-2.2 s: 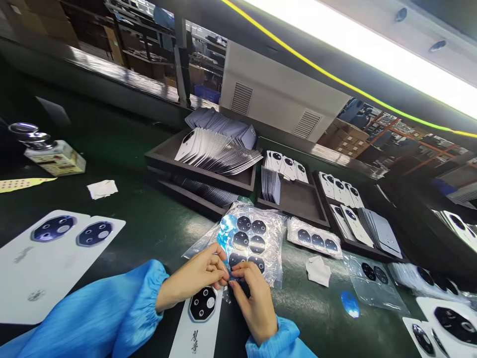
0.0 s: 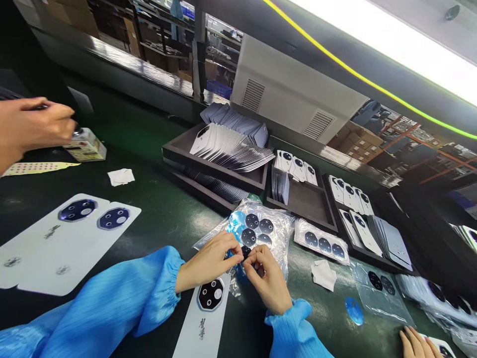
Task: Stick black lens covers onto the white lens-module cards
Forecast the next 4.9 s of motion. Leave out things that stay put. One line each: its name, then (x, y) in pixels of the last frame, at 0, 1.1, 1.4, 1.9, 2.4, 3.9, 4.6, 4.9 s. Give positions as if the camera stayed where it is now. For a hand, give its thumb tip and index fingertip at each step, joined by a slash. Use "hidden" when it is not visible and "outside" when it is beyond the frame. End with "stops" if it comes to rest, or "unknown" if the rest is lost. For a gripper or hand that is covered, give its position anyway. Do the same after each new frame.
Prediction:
clear plastic film: (257, 242) (257, 242) (257, 242) (259, 240) (264, 257) (298, 262) hidden hidden
left hand: (241, 252)/(237, 261) (247, 245)/(246, 251) (251, 238)/(247, 244) (242, 263)/(241, 254) (242, 265)/(248, 231) (241, 269)/(246, 223) (246, 260)/(248, 225) (244, 215)/(251, 217)
right hand: (246, 263)/(245, 270) (237, 272)/(226, 278) (247, 259)/(243, 258) (252, 244)/(254, 251) (274, 246)/(274, 254) (309, 242)/(310, 248) unknown

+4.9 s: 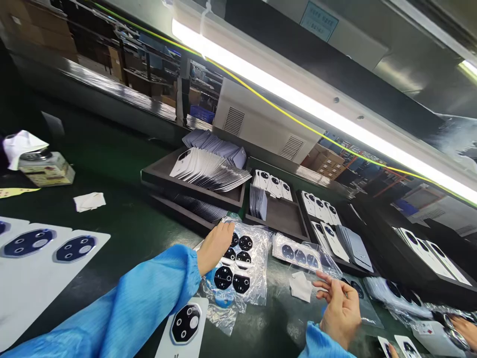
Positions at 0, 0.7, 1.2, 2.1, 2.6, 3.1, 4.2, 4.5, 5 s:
black round lens cover: (233, 240) (233, 240) (233, 240) (233, 240) (233, 240) (233, 240) (230, 237) (227, 238) (225, 236)
clear plastic film: hidden (307, 269) (278, 276) (296, 293) (240, 257) (182, 248) stops
left hand: (222, 233)/(229, 234) (234, 244)/(241, 239) (255, 268)/(256, 263) (254, 250)/(266, 263) (226, 248)/(231, 264) (180, 263)/(195, 244) (150, 320)/(170, 319) (152, 331)/(172, 322) (159, 337)/(175, 317)

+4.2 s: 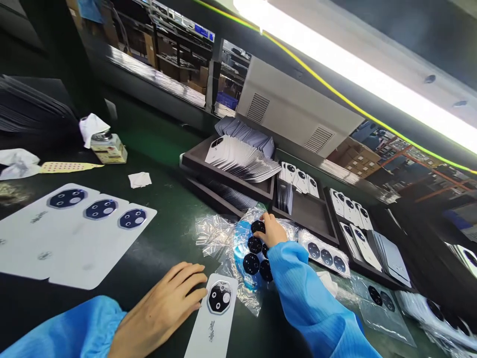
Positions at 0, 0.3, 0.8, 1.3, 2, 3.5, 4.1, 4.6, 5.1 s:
white phone back panel: (213, 322) (213, 322) (213, 322) (213, 322) (213, 322) (248, 265) (248, 266) (247, 267) (248, 270)
black round lens cover: (258, 228) (255, 228) (253, 226) (261, 255) (245, 295) (287, 254) (286, 255) (285, 255) (270, 252)
left hand: (197, 291)/(211, 293) (199, 301)/(213, 296) (203, 306)/(214, 292) (207, 305)/(215, 291) (211, 318)/(226, 277) (252, 242)/(252, 242) stops
right hand: (255, 229)/(258, 221) (257, 234)/(253, 224) (256, 233)/(250, 225) (263, 262)/(263, 246) (243, 311)/(246, 287) (286, 265)/(287, 252) (284, 264)/(286, 252) (282, 265)/(285, 252) (262, 263)/(265, 245)

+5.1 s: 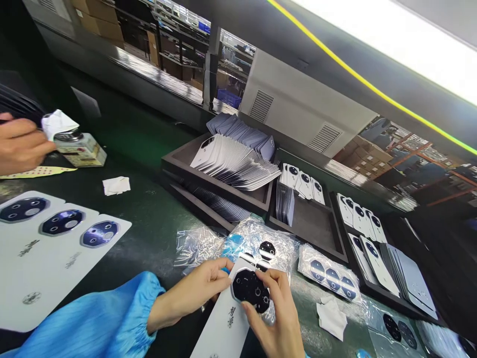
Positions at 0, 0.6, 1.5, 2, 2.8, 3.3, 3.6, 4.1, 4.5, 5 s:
white phone back panel: (229, 311) (229, 318) (224, 323) (217, 327) (216, 322) (216, 325) (212, 325) (207, 328) (217, 331) (216, 339)
black round lens cover: (256, 293) (245, 287) (240, 289) (238, 285) (235, 282) (237, 285) (233, 287) (229, 292) (237, 293) (231, 304)
right hand: (251, 297)/(255, 273) (244, 294)/(247, 273) (243, 291)/(243, 270) (237, 293)/(242, 265) (254, 286)/(255, 267) (254, 289)/(246, 278) (252, 290)/(245, 296) (247, 290)/(240, 299) (251, 285)/(246, 294) (249, 294)/(242, 304)

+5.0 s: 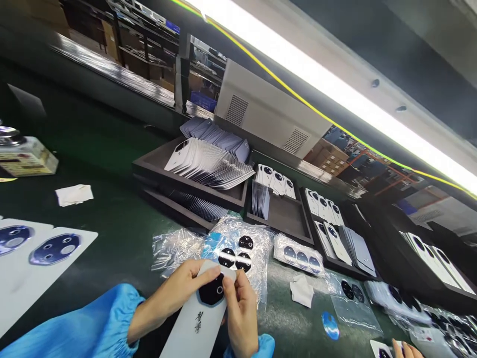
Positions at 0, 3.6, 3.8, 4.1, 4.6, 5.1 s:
white phone back panel: (26, 281) outside outside outside outside outside
white phone back panel: (6, 249) outside outside outside outside outside
right hand: (228, 276)/(223, 289) outside outside outside outside/(241, 357) outside/(241, 343)

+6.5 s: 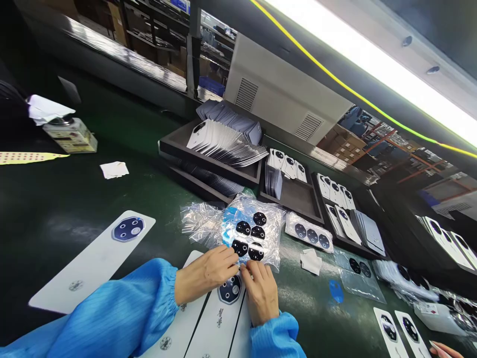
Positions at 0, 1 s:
left hand: (229, 260)/(228, 277) (228, 287)/(236, 289)
right hand: (247, 270)/(239, 270) (241, 306)/(232, 291)

